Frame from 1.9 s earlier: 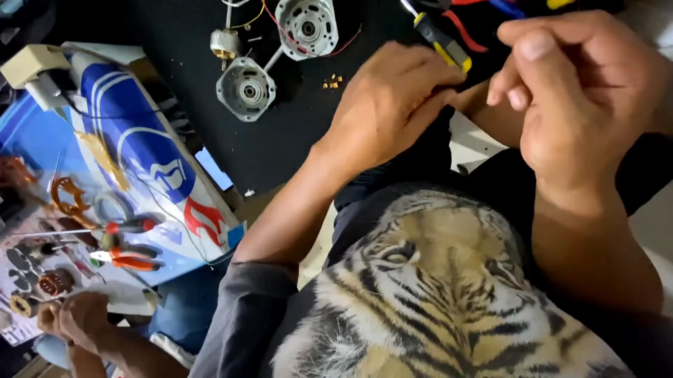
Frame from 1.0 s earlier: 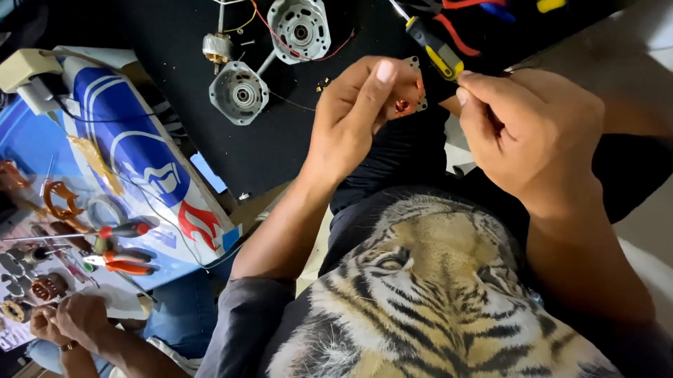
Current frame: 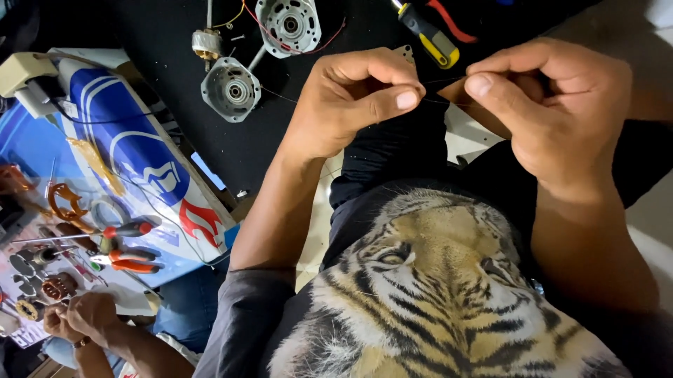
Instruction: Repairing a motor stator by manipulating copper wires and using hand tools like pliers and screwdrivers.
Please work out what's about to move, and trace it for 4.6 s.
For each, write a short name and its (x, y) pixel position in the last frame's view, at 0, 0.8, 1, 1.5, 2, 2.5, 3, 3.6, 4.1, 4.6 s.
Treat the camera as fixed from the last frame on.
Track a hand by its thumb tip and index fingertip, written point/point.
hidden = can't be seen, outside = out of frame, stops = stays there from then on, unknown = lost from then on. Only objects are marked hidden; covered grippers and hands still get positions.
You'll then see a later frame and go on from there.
copper-wound motor stator: (401, 65) (401, 65) (401, 65) (401, 65) (401, 65) (401, 65) (401, 65) (401, 65) (401, 65) (404, 81)
thin copper wire strand: (444, 82) (445, 81) (446, 87) (443, 90) (442, 85) (423, 82) (424, 92) (428, 108) (429, 104) (444, 86)
left hand: (411, 101)/(414, 95) (404, 98)/(409, 97) (406, 104)/(408, 98) (409, 99)/(395, 87) (390, 83)/(386, 80) (391, 85)/(378, 71) (400, 94)/(385, 81) (404, 109)/(400, 104) (408, 83)/(397, 65) (404, 116)/(384, 53)
right hand: (474, 80)/(480, 71) (488, 74)/(496, 81) (484, 81)/(494, 82) (487, 87)/(480, 85) (470, 98)/(492, 87) (544, 85)/(488, 85) (432, 92)/(454, 98) (443, 99)/(455, 106) (469, 91)/(453, 123) (490, 69)/(474, 103)

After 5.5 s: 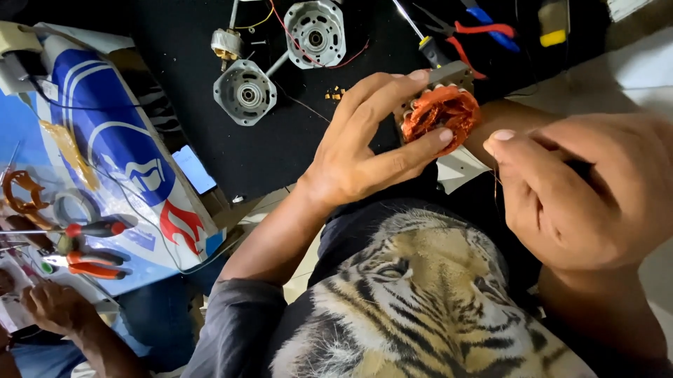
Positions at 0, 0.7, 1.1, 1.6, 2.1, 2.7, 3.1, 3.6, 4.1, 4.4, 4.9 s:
copper-wound motor stator: (440, 110) (433, 106) (425, 115) (420, 126) (390, 128) (383, 133) (372, 132) (366, 126) (362, 128) stops
thin copper wire strand: (495, 178) (478, 164) (479, 135) (579, 133) (556, 91) (581, 118) (587, 96) (541, 99) (608, 145) (602, 109) (552, 131)
left hand: (441, 135)/(448, 123) (437, 130)/(443, 119) (436, 155)/(444, 126) (434, 172)/(438, 139) (427, 177)/(378, 106) (429, 184)/(376, 102) (422, 181)/(372, 97) (415, 181)/(367, 96) (412, 185)/(368, 97) (410, 189)/(368, 95) (417, 189)/(370, 106)
right hand: (519, 122)/(501, 139) (508, 107)/(486, 117) (483, 107)/(479, 105) (486, 108)/(506, 96) (493, 103)/(512, 88) (495, 106)/(513, 92) (520, 100)/(540, 78) (575, 95)/(589, 74) (524, 115)/(547, 107) (554, 97)/(574, 93) (563, 130)/(579, 130)

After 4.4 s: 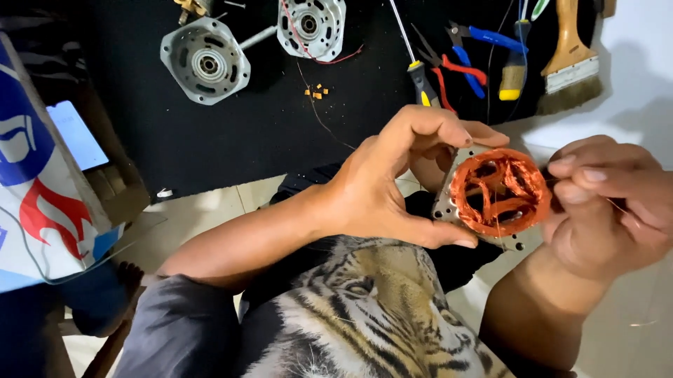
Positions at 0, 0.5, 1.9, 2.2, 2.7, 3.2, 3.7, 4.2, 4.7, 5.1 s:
copper-wound motor stator: (497, 193) (495, 198) (507, 190) (505, 191) (504, 189) (498, 183) (464, 148) (440, 135) (429, 155) (434, 144)
red-handled needle-nose pliers: (441, 64) (441, 64) (441, 64) (441, 64) (441, 64) (441, 64) (441, 64) (441, 64) (441, 64) (470, 116)
thin copper wire strand: (610, 203) (569, 209) (581, 194) (579, 199) (576, 198) (573, 206) (484, 160) (434, 183) (444, 201) (443, 197)
left hand: (461, 241)/(455, 142) (466, 242)/(461, 157) (477, 241)/(462, 144) (475, 240)/(459, 142) (475, 240)/(462, 142) (471, 233)/(455, 142) (444, 187)/(439, 119) (420, 166)/(446, 103) (527, 129)/(559, 128) (532, 148)/(558, 140)
right hand: (569, 180)/(592, 184) (579, 211)/(593, 216) (579, 189)/(607, 200) (586, 192)/(610, 204) (572, 199)/(597, 210) (550, 201)/(581, 201) (483, 157)/(497, 159) (450, 147)/(463, 150) (439, 160)/(448, 161) (444, 155)/(453, 155)

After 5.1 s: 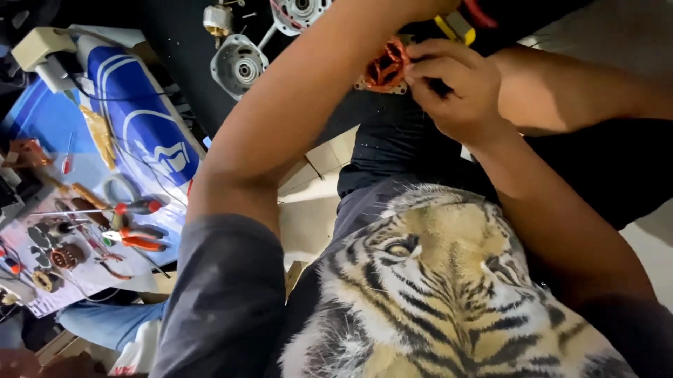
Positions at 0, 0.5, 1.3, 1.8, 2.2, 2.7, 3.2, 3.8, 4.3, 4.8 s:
copper-wound motor stator: (385, 67) (391, 55) (397, 53) (376, 54) (364, 51) (364, 51) (357, 50) (351, 55) (352, 67) (352, 67)
red-handled needle-nose pliers: (475, 11) (297, 54) (330, 111) (428, 139) (430, 135) (428, 130) (428, 129) (423, 125) (417, 124) (411, 124)
left hand: (365, 27)/(380, 2) (265, 35)/(278, 33) (369, 105)/(358, 33) (437, 164)/(455, 141) (431, 133)/(460, 137) (426, 129)/(452, 128) (428, 133)/(455, 128) (429, 127)/(457, 123) (439, 146)/(458, 147) (433, 150)/(454, 162)
right hand: (409, 74)/(412, 69) (405, 74)/(413, 70) (414, 72)/(418, 68) (409, 79)/(417, 69) (407, 80)/(409, 81) (409, 109)/(415, 80) (414, 112)/(416, 82) (410, 120)/(410, 83) (431, 72)/(426, 58) (382, 51)/(373, 47)

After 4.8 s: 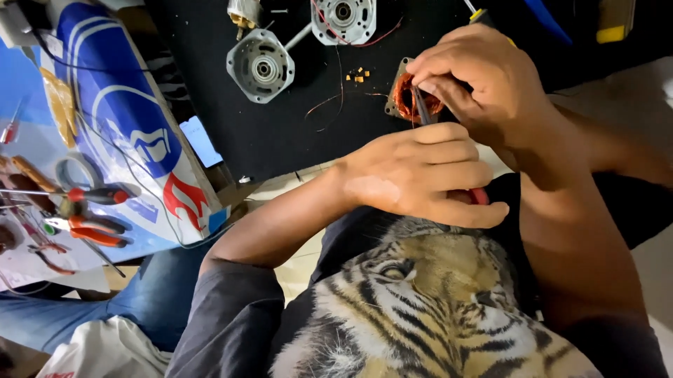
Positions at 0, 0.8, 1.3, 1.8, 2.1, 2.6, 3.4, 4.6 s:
copper-wound motor stator: (414, 94) (414, 94) (414, 94) (423, 86) (416, 77) (413, 97) (446, 73) (446, 73)
red-handled needle-nose pliers: (442, 152) (319, 121) (305, 107) stops
thin copper wire strand: hidden hidden hidden hidden hidden (588, 156) (574, 119) hidden
left hand: (477, 184)/(507, 201) (359, 110)/(310, 53) (426, 146)/(439, 37) (424, 123)/(424, 46) (423, 109)/(424, 49) (409, 126)/(425, 71) (474, 93)/(479, 87) outside

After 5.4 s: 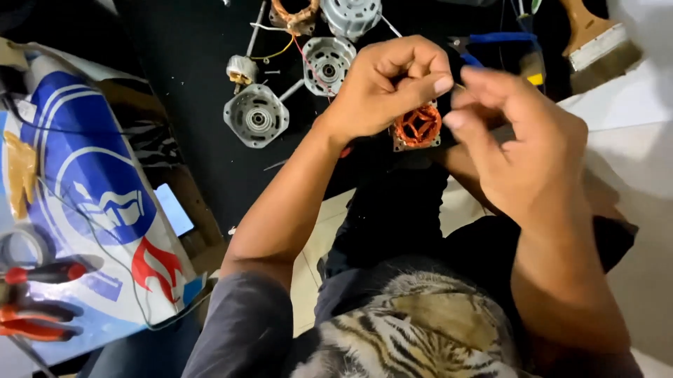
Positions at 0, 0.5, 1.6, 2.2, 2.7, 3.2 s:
thin copper wire strand: (460, 88) (496, 90) (481, 88) (482, 93) (481, 92) (476, 98)
left hand: (441, 84)/(441, 84) (442, 79)/(440, 72) (450, 86)/(449, 88) (456, 97)/(454, 92) (454, 93)/(453, 90) (459, 100)/(459, 97)
right hand: (464, 112)/(482, 83) (560, 100)/(564, 96) (543, 88)/(513, 93) (508, 98)/(506, 96) (498, 109)/(504, 94) (485, 105)/(491, 89)

